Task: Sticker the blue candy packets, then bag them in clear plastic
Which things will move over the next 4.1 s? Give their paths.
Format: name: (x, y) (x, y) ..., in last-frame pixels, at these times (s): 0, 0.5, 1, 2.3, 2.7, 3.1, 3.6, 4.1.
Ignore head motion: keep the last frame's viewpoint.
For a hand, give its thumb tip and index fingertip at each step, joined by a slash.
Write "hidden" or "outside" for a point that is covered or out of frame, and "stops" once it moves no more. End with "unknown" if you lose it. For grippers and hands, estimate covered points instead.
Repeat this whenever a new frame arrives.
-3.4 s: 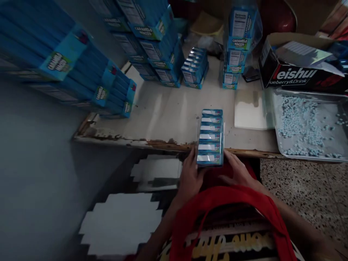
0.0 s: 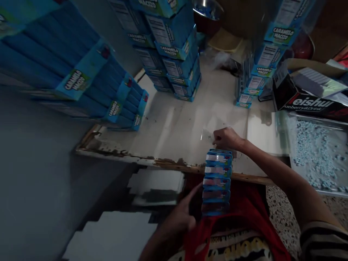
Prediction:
tray of blue candy packets: (217, 182) (217, 182) (217, 182) (212, 178) (208, 178) (205, 178) (215, 182) (224, 170)
clear plastic bag: (219, 129) (224, 131) (224, 127) (210, 121) (205, 121) (198, 139) (217, 164) (224, 168)
left hand: (203, 216)/(206, 185) (206, 137)/(205, 140) (205, 150)/(207, 152) (193, 165)/(194, 167) (193, 158)/(189, 156) (193, 177)/(195, 173) (204, 207)/(208, 204) (222, 207)/(212, 186)
right hand: (215, 141)/(218, 141) (211, 142)/(213, 141) (233, 149)/(233, 153) (229, 169)/(223, 166) (222, 161)/(218, 160) (225, 166)/(221, 169) (240, 208)/(243, 212) (236, 207)/(238, 182)

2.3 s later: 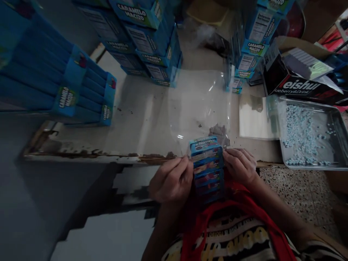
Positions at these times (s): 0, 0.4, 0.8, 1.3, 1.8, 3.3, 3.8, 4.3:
tray of blue candy packets: (207, 168) (202, 169) (200, 169) (209, 171) (216, 158) hidden (207, 77) (218, 66)
clear plastic bag: (200, 109) (193, 110) (187, 130) (209, 152) (215, 154) hidden (208, 78) (218, 66)
left hand: (185, 158)/(186, 159) (184, 151)/(180, 149) (186, 170)/(189, 166) (202, 196)/(205, 193) (219, 194)/(207, 176) unknown
right hand: (224, 158)/(218, 156) (216, 151)/(211, 150) (219, 155)/(215, 159) (236, 192)/(239, 195) (233, 192)/(233, 169) unknown

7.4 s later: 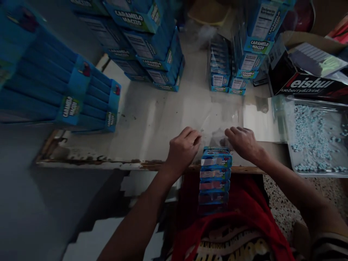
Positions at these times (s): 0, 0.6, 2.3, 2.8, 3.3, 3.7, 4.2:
tray of blue candy packets: (215, 180) (213, 179) (207, 178) (225, 175) (227, 165) (228, 152) (230, 147)
clear plastic bag: (217, 122) (215, 121) (203, 115) (226, 142) (230, 154) (230, 144) (230, 146)
left hand: (200, 135)/(201, 139) (194, 154)/(196, 154) (194, 162)/(190, 163) (215, 189)/(215, 188) unknown
right hand: (230, 136)/(226, 137) (231, 153)/(228, 156) (225, 161)/(220, 161) (245, 185)/(245, 190) (243, 203)/(246, 179) (238, 187)/(240, 171) (241, 186)/(248, 164)

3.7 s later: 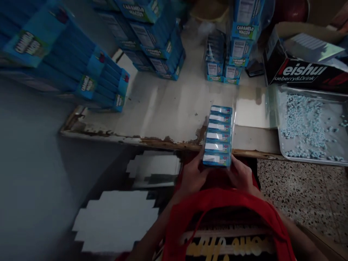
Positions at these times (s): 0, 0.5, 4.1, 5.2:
tray of blue candy packets: (219, 136) (220, 131) (216, 36) (216, 36)
tray of blue candy packets: outside outside outside (183, 122)
clear plastic bag: (220, 129) (220, 129) (216, 36) (216, 36)
left hand: (211, 165)/(210, 151) (211, 165)/(197, 136) (161, 6)/outside (188, 136)/(135, 120)
right hand: (226, 168)/(227, 152) (227, 166)/(235, 145) (254, 133)/(247, 120) (254, 125)/(251, 128)

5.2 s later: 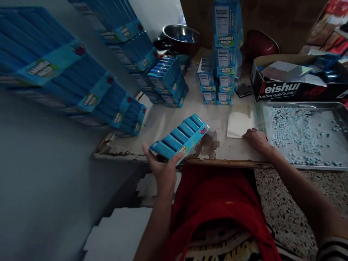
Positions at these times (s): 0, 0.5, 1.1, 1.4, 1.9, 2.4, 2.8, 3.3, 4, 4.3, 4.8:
tray of blue candy packets: (181, 139) (199, 153) (201, 169) (202, 170) (202, 170) (202, 170) (191, 160) (192, 160) (191, 159) (196, 161) (201, 161)
clear plastic bag: hidden (243, 121) (214, 124) (205, 124) (211, 122) (203, 124) (195, 117) (195, 115) (195, 111) (196, 115) (204, 126)
left hand: (183, 150)/(143, 141) (208, 177)/(171, 159) (193, 199)/(196, 175) (175, 158)/(176, 151) (190, 129)/(192, 131) (189, 143)/(190, 144) (174, 139)/(176, 142) (179, 145)/(178, 147) (181, 153)/(180, 153) (185, 147)/(181, 147) (190, 144)/(189, 142)
right hand: (246, 136)/(244, 139) (246, 131)/(248, 133) (203, 137)/(204, 137) (198, 139)/(200, 141) (204, 132)/(203, 132) (215, 142)/(216, 147) (205, 140)/(204, 144) (208, 145)/(203, 143) (202, 151)/(199, 149) (213, 144)/(210, 143) (216, 142)/(217, 142)

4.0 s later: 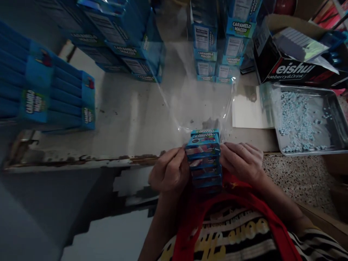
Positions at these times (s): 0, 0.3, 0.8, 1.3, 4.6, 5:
tray of blue candy packets: (204, 161) (208, 161) (209, 158) (209, 161) outside outside
clear plastic bag: (198, 94) (195, 98) (204, 115) (203, 122) outside outside
left hand: (187, 153)/(185, 153) (190, 145)/(185, 145) (193, 138)/(190, 135) (190, 147)/(192, 152) unknown
right hand: (222, 152)/(217, 150) (226, 139)/(221, 138) (223, 133)/(224, 133) unknown

